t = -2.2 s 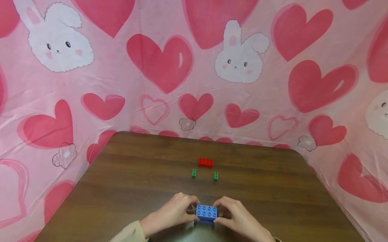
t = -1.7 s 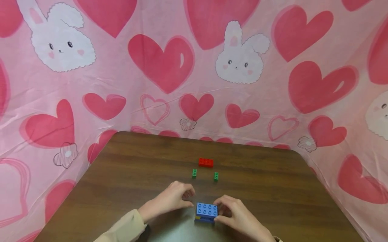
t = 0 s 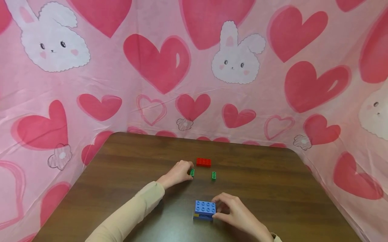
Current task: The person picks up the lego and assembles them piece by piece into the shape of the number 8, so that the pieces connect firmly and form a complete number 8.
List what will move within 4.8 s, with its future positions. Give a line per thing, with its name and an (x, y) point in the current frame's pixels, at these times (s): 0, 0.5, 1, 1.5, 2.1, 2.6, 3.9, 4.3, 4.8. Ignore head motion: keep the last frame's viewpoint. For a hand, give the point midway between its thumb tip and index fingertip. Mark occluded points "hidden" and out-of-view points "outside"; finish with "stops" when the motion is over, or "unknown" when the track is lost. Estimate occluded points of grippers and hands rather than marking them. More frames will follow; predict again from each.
small green lego brick: (192, 173) (192, 172) (191, 173) (189, 175) (190, 181) (192, 185) (195, 192) (197, 198) (198, 200)
left hand: (193, 176) (193, 176) (192, 176) (190, 178) (191, 184) (193, 189) (196, 198) (198, 203) (200, 206)

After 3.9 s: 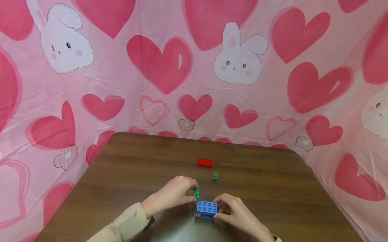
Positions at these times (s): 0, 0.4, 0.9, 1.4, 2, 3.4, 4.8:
small green lego brick: (196, 193) (199, 198) (200, 201) stops
left hand: (197, 198) (200, 203) (201, 206) stops

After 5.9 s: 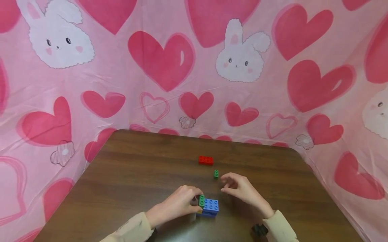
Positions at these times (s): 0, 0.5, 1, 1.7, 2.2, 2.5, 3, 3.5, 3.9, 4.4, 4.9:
small green lego brick: (216, 174) (216, 174) (216, 174) (215, 174) (216, 174) (215, 174) (216, 174) (217, 177) (218, 180) (218, 183) (219, 186)
right hand: (222, 187) (221, 180) (219, 178) (217, 176) (216, 176) (217, 176) (217, 176) (218, 180) (219, 183) (219, 187) (219, 190)

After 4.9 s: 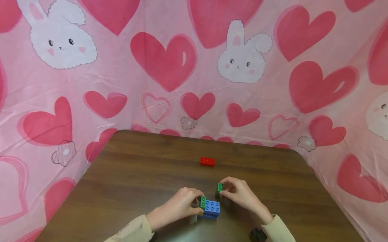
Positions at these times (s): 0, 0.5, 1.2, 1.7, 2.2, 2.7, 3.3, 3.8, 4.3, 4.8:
small green lego brick: (220, 187) (220, 189) (221, 193) (220, 197) (219, 200) (219, 202) stops
right hand: (220, 191) (220, 193) (221, 198) (220, 201) (219, 204) (219, 207) stops

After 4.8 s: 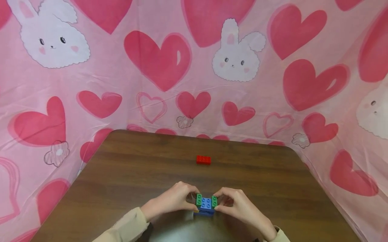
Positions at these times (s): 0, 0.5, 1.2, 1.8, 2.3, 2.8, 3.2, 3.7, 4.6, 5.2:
red lego brick: (203, 159) (203, 159) (203, 159) (205, 160) (204, 160) (204, 159) (203, 159) (200, 162) (201, 172) (202, 179)
left hand: (199, 206) (195, 184) (198, 162) (199, 160) (200, 160) (200, 161) (199, 161) (197, 163) (197, 174) (198, 181)

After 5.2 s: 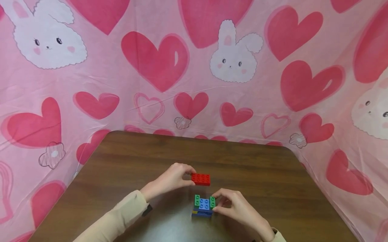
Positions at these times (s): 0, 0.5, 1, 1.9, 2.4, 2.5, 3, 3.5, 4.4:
red lego brick: (201, 179) (203, 185) (205, 191) (206, 196) (206, 198) stops
left hand: (196, 182) (197, 187) (199, 194) (200, 200) (200, 202) stops

